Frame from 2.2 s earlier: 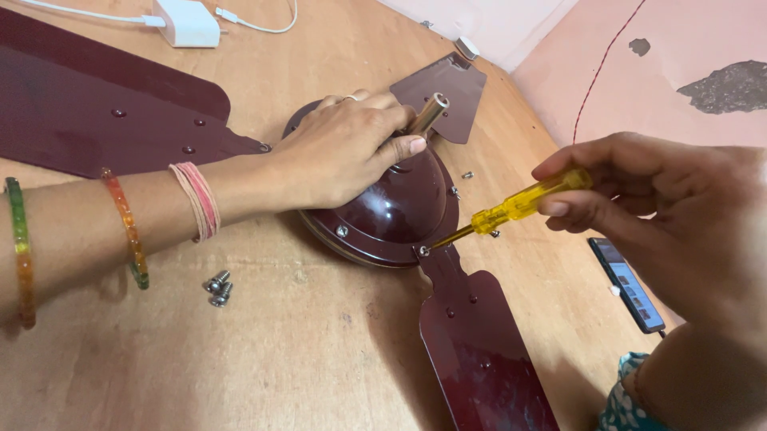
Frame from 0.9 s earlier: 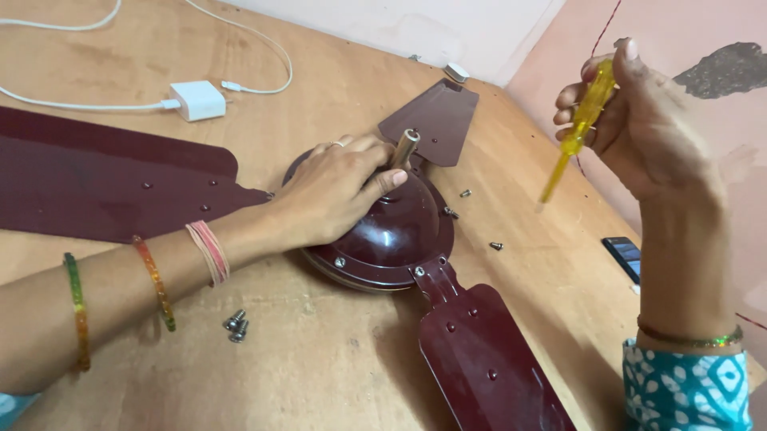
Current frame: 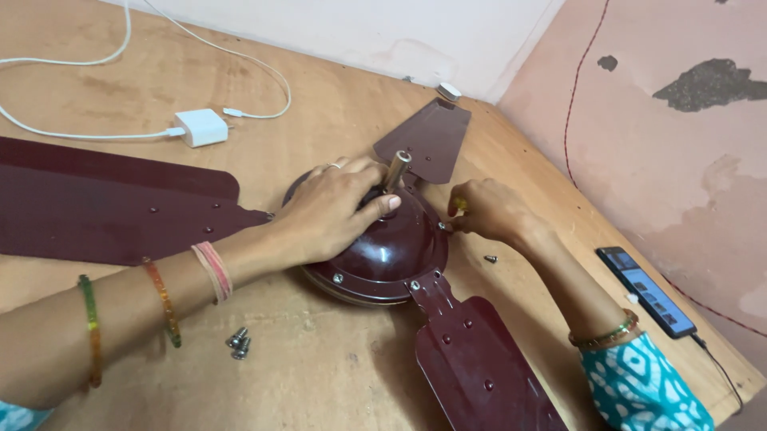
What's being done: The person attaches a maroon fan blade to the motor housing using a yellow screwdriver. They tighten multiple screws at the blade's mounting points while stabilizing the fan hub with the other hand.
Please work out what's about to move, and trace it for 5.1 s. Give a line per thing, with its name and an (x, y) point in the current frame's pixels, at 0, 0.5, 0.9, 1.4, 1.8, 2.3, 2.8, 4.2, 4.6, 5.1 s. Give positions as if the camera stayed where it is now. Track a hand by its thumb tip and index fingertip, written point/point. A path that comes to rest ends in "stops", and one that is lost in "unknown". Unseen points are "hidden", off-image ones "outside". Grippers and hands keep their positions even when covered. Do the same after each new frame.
yellow screwdriver: (459, 206) (452, 210) (482, 191) (479, 220) (487, 213) (481, 218) (467, 244) (462, 252) stops
small silver screw: (448, 227) (455, 218) (462, 209) (452, 255) (457, 238) (453, 245) (443, 266) hidden hidden hidden
left hand: (395, 200)/(379, 186) (398, 200)/(381, 186) (397, 201)/(386, 187) (397, 203)/(382, 191) (396, 181)/(418, 126) (424, 185)/(417, 121) (395, 194)/(393, 165) stops
right hand: (451, 229)/(453, 213) (450, 225)/(447, 220) (475, 215)/(480, 206) (458, 251)/(441, 240) (462, 237)/(450, 226) (455, 247)/(448, 235) (452, 268)/(435, 255) (443, 274)/(440, 262) (434, 268)/(446, 256) (421, 272)/(452, 264)

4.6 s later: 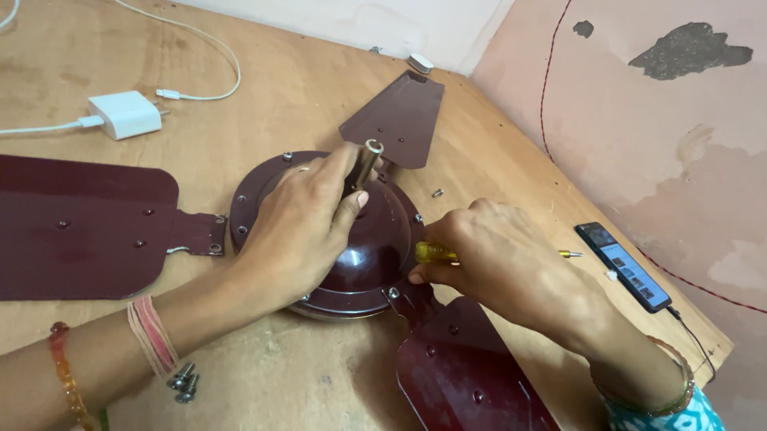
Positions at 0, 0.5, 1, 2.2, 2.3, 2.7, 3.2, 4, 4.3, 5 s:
yellow screwdriver: (440, 254) (438, 251) (488, 208) (462, 268) (460, 268) (459, 265) (458, 263) (486, 236) (552, 193) (490, 200)
maroon fan blade: (475, 388) (475, 388) (475, 388) (495, 418) (494, 414) (496, 409) (471, 395) stops
left hand: (360, 196)/(357, 159) (359, 196)/(356, 157) (358, 198)/(356, 158) outside outside outside/(420, 426) (414, 417)/(430, 374) (369, 213)/(357, 141) (363, 216)/(349, 149) (365, 224)/(347, 151)
right hand: (412, 274)/(425, 258) (397, 279)/(431, 266) (440, 219)/(452, 212) (432, 283)/(425, 268) (427, 284)/(424, 267) (428, 283)/(427, 271) (425, 281)/(430, 272) (448, 242)/(442, 227) (565, 125)/(531, 169) (481, 199)/(487, 181)

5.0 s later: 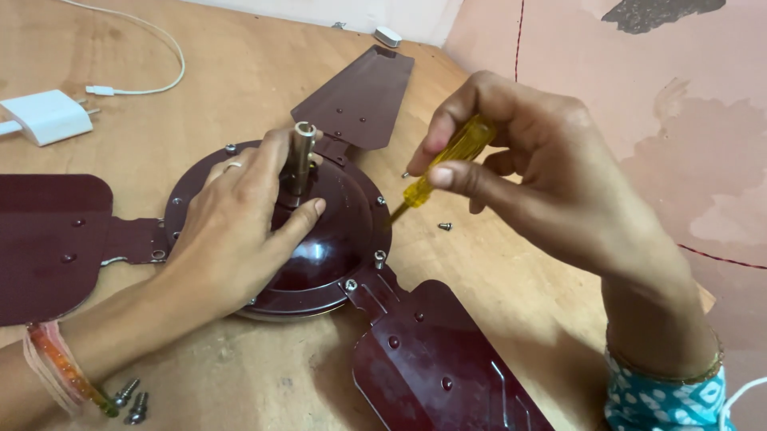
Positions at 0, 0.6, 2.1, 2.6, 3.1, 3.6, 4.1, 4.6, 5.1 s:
yellow screwdriver: (441, 169) (431, 181) (436, 186) (435, 187) (427, 188) (434, 189) stops
left hand: (318, 208)/(288, 128) (312, 205)/(285, 130) (309, 201)/(282, 130) (310, 201)/(282, 127) (310, 201)/(285, 131) (311, 203)/(286, 130) (310, 203)/(285, 131) (304, 191)/(300, 114) (381, 271)/(377, 248)
right hand: (430, 169)/(436, 148) (426, 170)/(428, 153) (450, 176)/(440, 159) (426, 160)/(452, 148) (426, 161)/(430, 141) (437, 164)/(438, 145) (440, 161)/(441, 147) (444, 161)/(444, 151) (434, 164)/(438, 152)

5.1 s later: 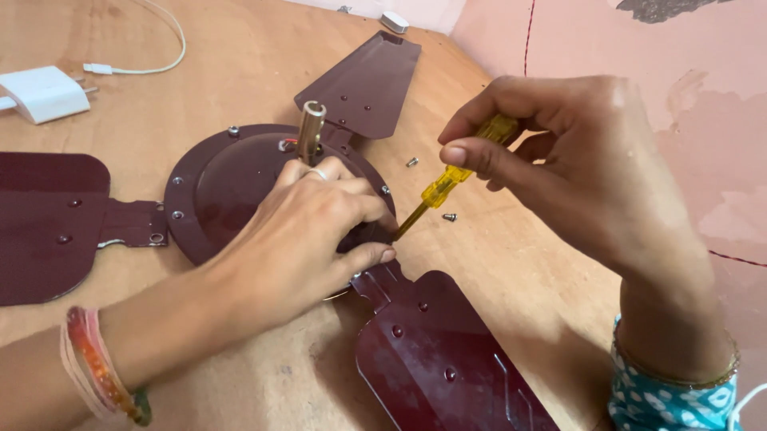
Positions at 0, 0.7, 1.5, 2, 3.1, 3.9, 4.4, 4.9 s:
yellow screwdriver: (457, 175) (453, 177) (458, 179) (461, 189) (462, 193) (455, 180) (460, 180) (451, 174)
left hand: (389, 260)/(386, 236) (378, 254)/(382, 235) (381, 247)/(388, 223) (382, 254)/(398, 223) (380, 252)/(392, 237) (383, 248)/(390, 233) (381, 252)/(390, 228) (382, 246)/(382, 235)
right hand: (451, 149)/(456, 136) (475, 162)/(459, 142) (454, 144)/(464, 130) (451, 161)/(465, 145) (447, 166)/(465, 121) (491, 159)/(476, 147) (479, 152)/(478, 132) (471, 144)/(469, 112)

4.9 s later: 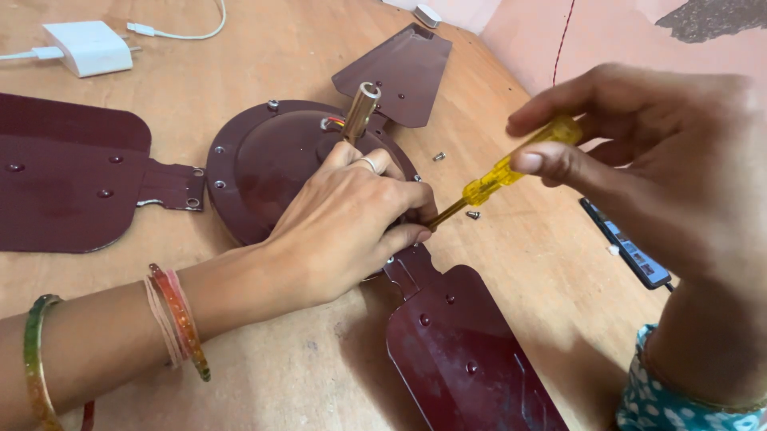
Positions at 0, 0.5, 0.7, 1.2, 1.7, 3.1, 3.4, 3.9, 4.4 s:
right hand: (529, 145)/(530, 115) (559, 141)/(557, 114) (554, 150)/(566, 128) (533, 132)/(562, 133) (544, 133)/(541, 116) (516, 101)/(562, 112) (525, 135)/(539, 101) (531, 129)/(538, 107) (528, 133)/(532, 98)

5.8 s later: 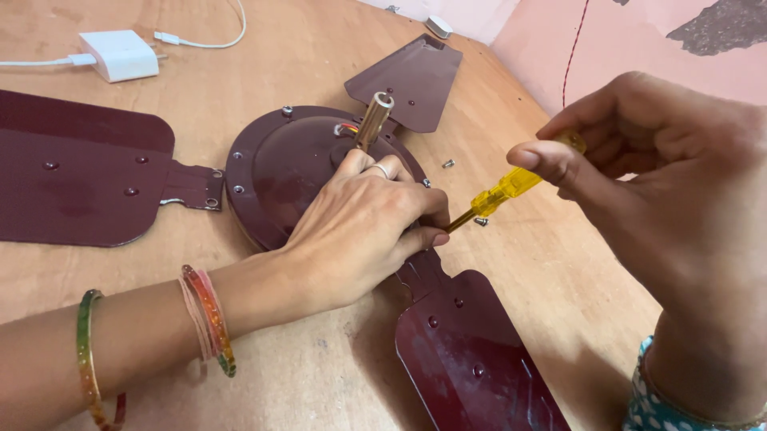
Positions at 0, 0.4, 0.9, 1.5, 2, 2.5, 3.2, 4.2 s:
left hand: (442, 241)/(435, 236) (441, 234)/(440, 226) (434, 248)/(432, 235) (424, 249)/(429, 232) (429, 250)/(430, 229) (425, 251)/(432, 228) (427, 254)/(426, 232) (434, 261)/(423, 240)
right hand: (523, 139)/(551, 126) (546, 154)/(542, 124) (546, 151)/(550, 123) (571, 156)/(555, 141) (548, 159)/(558, 136) (544, 155)/(547, 137) (541, 156)/(551, 128) (523, 142)/(566, 121)

